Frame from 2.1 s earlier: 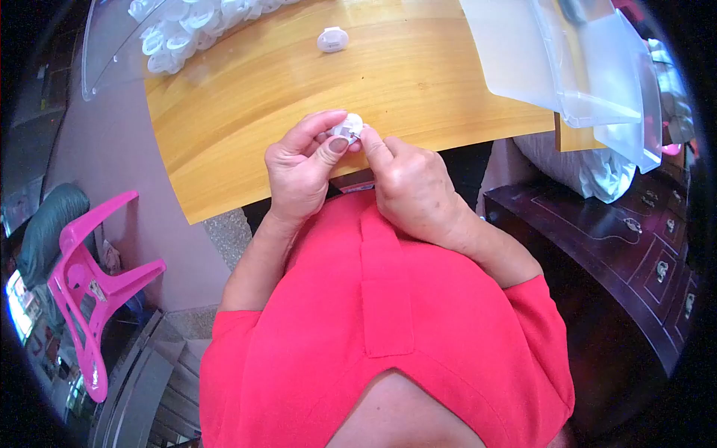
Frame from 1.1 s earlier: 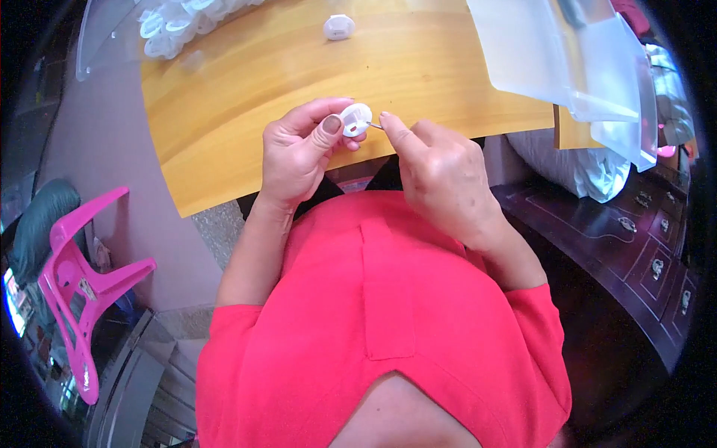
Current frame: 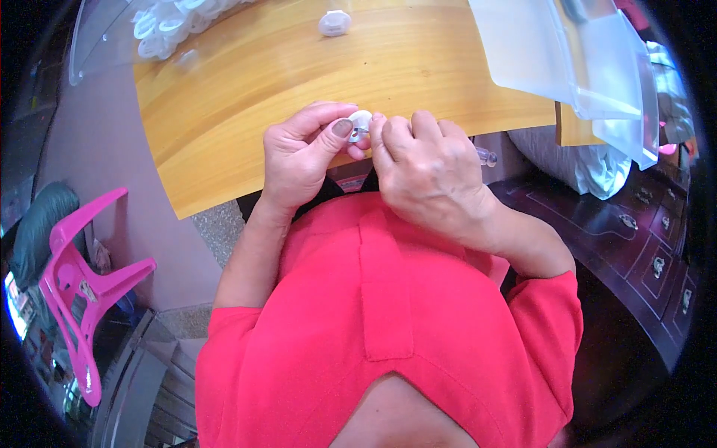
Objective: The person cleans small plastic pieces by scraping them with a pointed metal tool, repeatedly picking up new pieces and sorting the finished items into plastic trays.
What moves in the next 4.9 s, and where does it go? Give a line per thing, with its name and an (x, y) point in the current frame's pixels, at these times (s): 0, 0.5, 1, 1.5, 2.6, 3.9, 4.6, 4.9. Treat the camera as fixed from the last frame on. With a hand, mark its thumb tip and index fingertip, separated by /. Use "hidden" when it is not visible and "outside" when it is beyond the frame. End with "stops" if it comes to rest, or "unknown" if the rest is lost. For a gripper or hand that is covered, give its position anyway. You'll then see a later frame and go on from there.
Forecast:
small round white plastic piece: (360, 125) (359, 128) (356, 128) (380, 146) (379, 152) hidden hidden hidden
small round white plastic piece: (334, 22) (334, 22) (334, 22) (334, 22) (334, 22) (333, 33) (390, 149) (374, 139)
pointed metal scraping tool: (369, 132) (379, 126) (385, 149) (386, 154) (381, 157) (406, 131) stops
left hand: (347, 125)/(356, 113) (342, 128)/(354, 118) (335, 130)/(345, 106) (373, 145)/(376, 133) (373, 142)/(377, 136) (346, 32)/(346, 24) (385, 157)/(390, 135) (368, 161)/(375, 124)
right hand: (385, 151)/(396, 143) (414, 149)/(400, 130) (414, 167)/(398, 144) (410, 176)/(399, 160) (406, 177)/(401, 173) (410, 147)/(400, 128) (410, 156)/(398, 149) (420, 158)/(410, 134)

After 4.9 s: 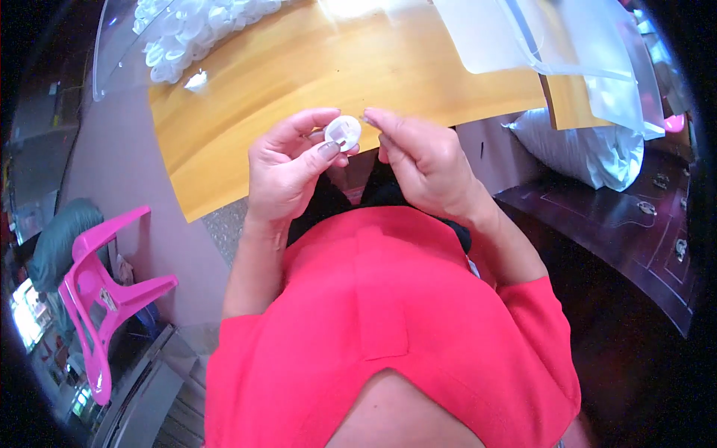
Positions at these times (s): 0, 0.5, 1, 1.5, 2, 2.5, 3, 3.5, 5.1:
small round white plastic piece: (343, 132) (339, 137) (348, 131) (344, 127) (348, 129) (354, 135) (355, 149) (356, 148) (353, 125)
pointed metal scraping tool: (369, 121) (358, 141) (365, 134) (361, 129) (360, 128) (362, 134) (364, 149) (366, 148) (366, 133)
left hand: (334, 149)/(339, 117) (332, 157)/(333, 117) (343, 146)/(345, 113) (333, 133)/(338, 109) (342, 137)/(345, 111) (354, 145)/(356, 124) (350, 161)/(357, 136) (351, 163)/(356, 134) (355, 141)/(348, 109)
right hand: (385, 143)/(371, 122) (381, 168)/(362, 137) (388, 152)/(362, 129) (393, 157)/(372, 125) (382, 159)/(374, 125) (388, 162)/(379, 127) (397, 173)/(388, 155) (395, 170)/(392, 150) (382, 153)/(376, 142)

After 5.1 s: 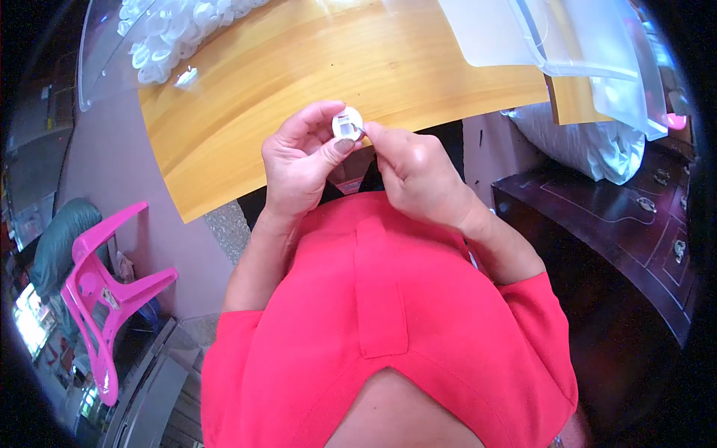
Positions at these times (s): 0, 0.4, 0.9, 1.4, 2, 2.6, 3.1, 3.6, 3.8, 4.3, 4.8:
small round white plastic piece: (347, 124) (354, 135) (353, 120) (350, 127) (364, 139) (341, 124) (331, 120) (339, 118) (339, 123) (337, 116) (341, 117)
pointed metal scraping tool: (362, 132) (366, 141) (368, 134) (361, 140) (365, 147) (355, 133) (344, 125) stops
left hand: (350, 142)/(342, 108) (357, 149)/(356, 122) (353, 134)/(350, 105) (333, 128)/(344, 111) (359, 137)/(364, 127) (317, 112)/(342, 105) (311, 109)/(327, 100) (325, 112)/(334, 103) stops
right hand: (379, 153)/(372, 142) (386, 169)/(387, 150) (396, 161)/(380, 134) (391, 163)/(375, 137) (386, 166)/(388, 148) (381, 160)/(380, 145) (376, 147)/(363, 126) (366, 145)/(375, 137) (371, 146)/(380, 141) (382, 142)/(375, 128) (379, 145)/(378, 135)

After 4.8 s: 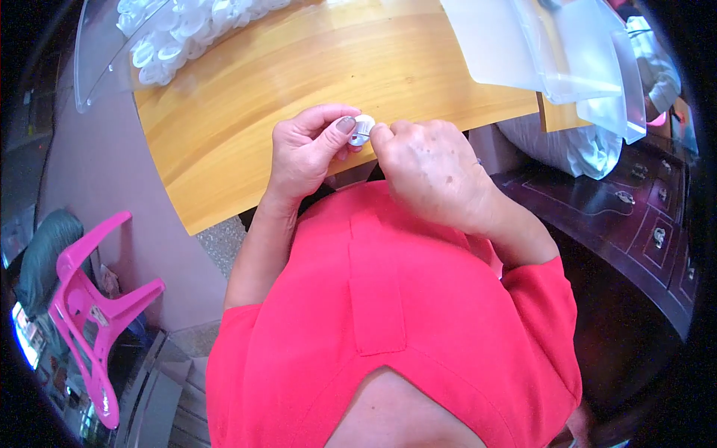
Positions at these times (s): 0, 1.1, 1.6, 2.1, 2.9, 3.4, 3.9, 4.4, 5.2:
small round white plastic piece: (361, 130) (355, 135) (350, 126) (351, 124) (346, 119) (386, 124) outside hidden hidden
pointed metal scraping tool: (367, 136) (358, 143) (373, 133) (369, 157) (383, 149) (406, 141) (446, 114) (479, 92) (624, 157)
left hand: (350, 121)/(357, 114) (345, 123)/(354, 120) (328, 111)/(349, 110) (329, 113)/(345, 107) (325, 107)/(346, 99) (372, 118)/(378, 111) outside (435, 35)/(443, 22) (454, 56)/(451, 43)
right hand: (398, 158)/(398, 148) (383, 163)/(389, 154) (397, 158)/(395, 147) (392, 174)/(388, 161) (400, 166)/(406, 164) (420, 159)/(419, 145) (467, 134)/(471, 129) (479, 113)/(483, 107) (618, 153)/(620, 147)

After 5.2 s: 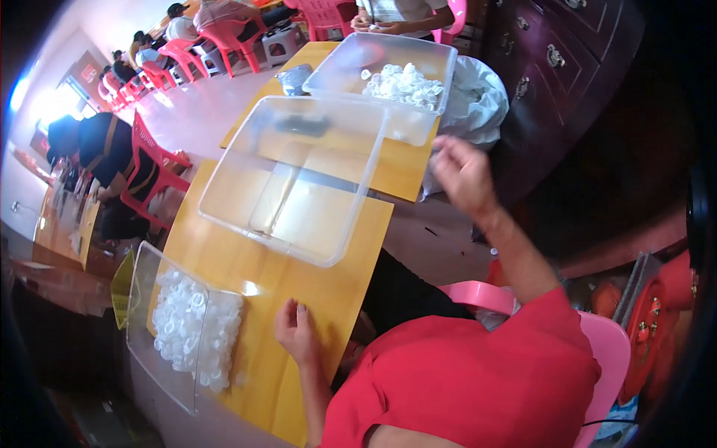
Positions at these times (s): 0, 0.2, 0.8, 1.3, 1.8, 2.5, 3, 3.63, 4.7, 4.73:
pointed metal scraping tool: (455, 137) (477, 100) hidden hidden hidden (375, 177) (374, 182) hidden (456, 194) (450, 201)
empty clear plastic tub: (297, 177) (297, 177) (297, 177) (297, 177) (297, 177) (299, 167) (300, 160) (393, 122) (364, 106) (364, 106)
clear plastic tub of white pieces: (383, 84) (383, 84) (387, 83) (411, 77) (320, 100) (273, 322) (263, 337) (277, 318) stops
left hand: (301, 308)/(294, 301) (297, 283)/(283, 271) (295, 291)/(286, 277) (299, 274)/(289, 259) (154, 310)/(166, 266) (189, 428)/(150, 394) (206, 441)/(169, 413) (190, 425)/(156, 390) (221, 394)/(197, 370) (222, 391)/(198, 368)
right hand: (440, 164)/(436, 152) (456, 107)/(466, 100) (441, 93)/(443, 93) (476, 70)/(480, 71) (499, 80)/(475, 60) (384, 203)/(376, 179) (344, 146)/(361, 148) (475, 112)/(477, 111) (451, 166)/(442, 165) (446, 177)/(437, 173)

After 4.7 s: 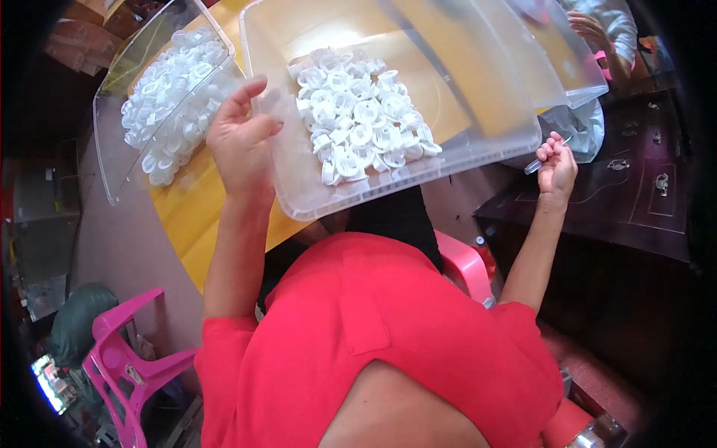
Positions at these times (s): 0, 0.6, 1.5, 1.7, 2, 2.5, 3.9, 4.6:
small round white plastic piece: hidden hidden (356, 74) (328, 84) (258, 158) (278, 211) (286, 224) (291, 224)
pointed metal scraping tool: (548, 156) (426, 208) (362, 222) (354, 225) (358, 226) (327, 207) (300, 223) (304, 220)
clear plastic tub of white pieces: (387, 101) (385, 72) stops
left hand: (273, 124)/(265, 84) (310, 72)/(315, 42) (341, 84)/(353, 77) (330, 97)/(333, 75) (238, 175)/(247, 140) (270, 221)/(270, 199) (286, 230)/(282, 209) (292, 229)/(290, 211)
right hand: (561, 142)/(556, 133) (422, 209)/(409, 202) (368, 231)/(365, 231) (366, 235)/(357, 230) (371, 234)/(361, 230) (325, 219)/(316, 207) (316, 238)/(299, 217) (328, 230)/(302, 217)

